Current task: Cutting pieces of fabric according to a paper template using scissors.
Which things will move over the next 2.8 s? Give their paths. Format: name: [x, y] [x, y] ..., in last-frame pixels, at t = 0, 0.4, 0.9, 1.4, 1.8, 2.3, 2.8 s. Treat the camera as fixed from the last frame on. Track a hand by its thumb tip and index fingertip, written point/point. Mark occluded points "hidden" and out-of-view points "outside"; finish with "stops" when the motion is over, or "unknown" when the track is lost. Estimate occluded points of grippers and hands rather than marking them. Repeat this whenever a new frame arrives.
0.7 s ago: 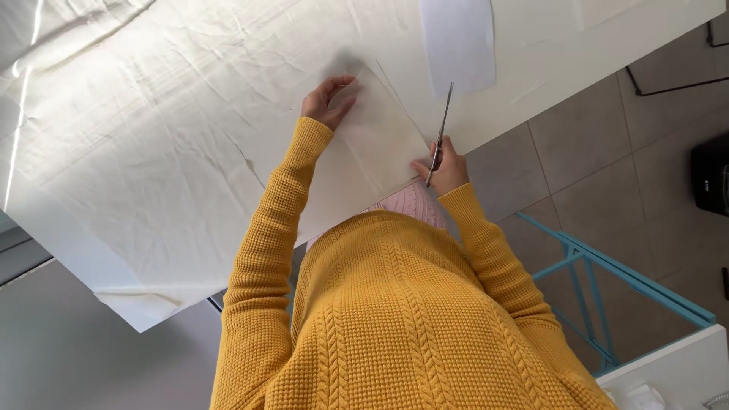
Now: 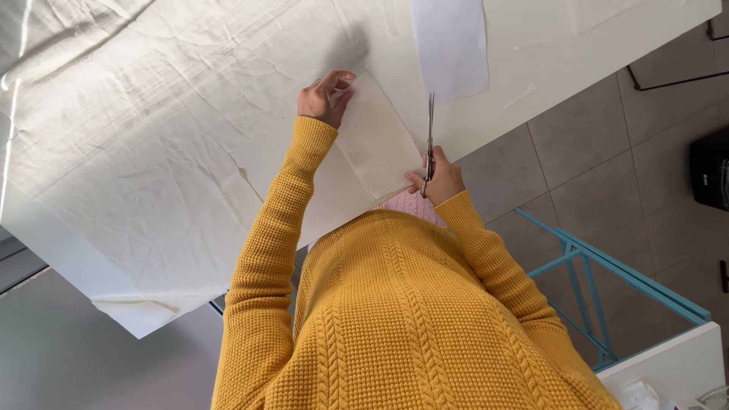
metal scissors: [431, 148] [426, 147] [424, 143] [506, 46] outside outside outside
white paper template: [450, 41] [450, 41] [450, 41] [450, 41] [450, 41] [440, 38] [254, 79]
left hand: [349, 94]/[348, 76] [352, 88]/[355, 76] [368, 110]/[375, 90] [411, 177]/[411, 115] [436, 138]/[437, 86] [401, 169]/[394, 141] [293, 251]/[272, 243]
right hand: [407, 172]/[426, 166] [404, 172]/[423, 166] [402, 171]/[421, 163] [460, 74]/[502, 54] outside outside outside

